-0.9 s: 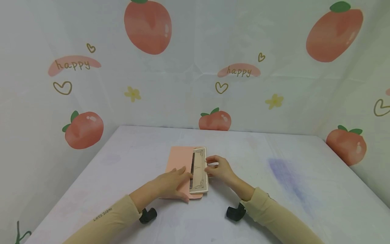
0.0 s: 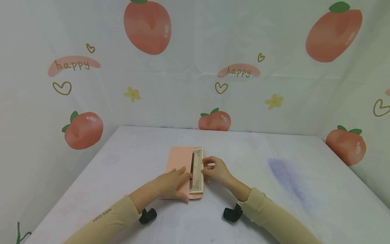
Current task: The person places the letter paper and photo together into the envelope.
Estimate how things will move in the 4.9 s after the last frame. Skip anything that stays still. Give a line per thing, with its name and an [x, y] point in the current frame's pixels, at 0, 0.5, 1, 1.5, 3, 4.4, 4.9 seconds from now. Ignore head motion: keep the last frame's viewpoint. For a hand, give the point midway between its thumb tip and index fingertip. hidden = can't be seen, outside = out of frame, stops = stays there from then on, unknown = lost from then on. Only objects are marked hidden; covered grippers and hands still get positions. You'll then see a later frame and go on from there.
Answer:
right hand: [201, 168] [199, 168] [198, 168] [196, 168] [193, 168] [190, 169] [189, 168]

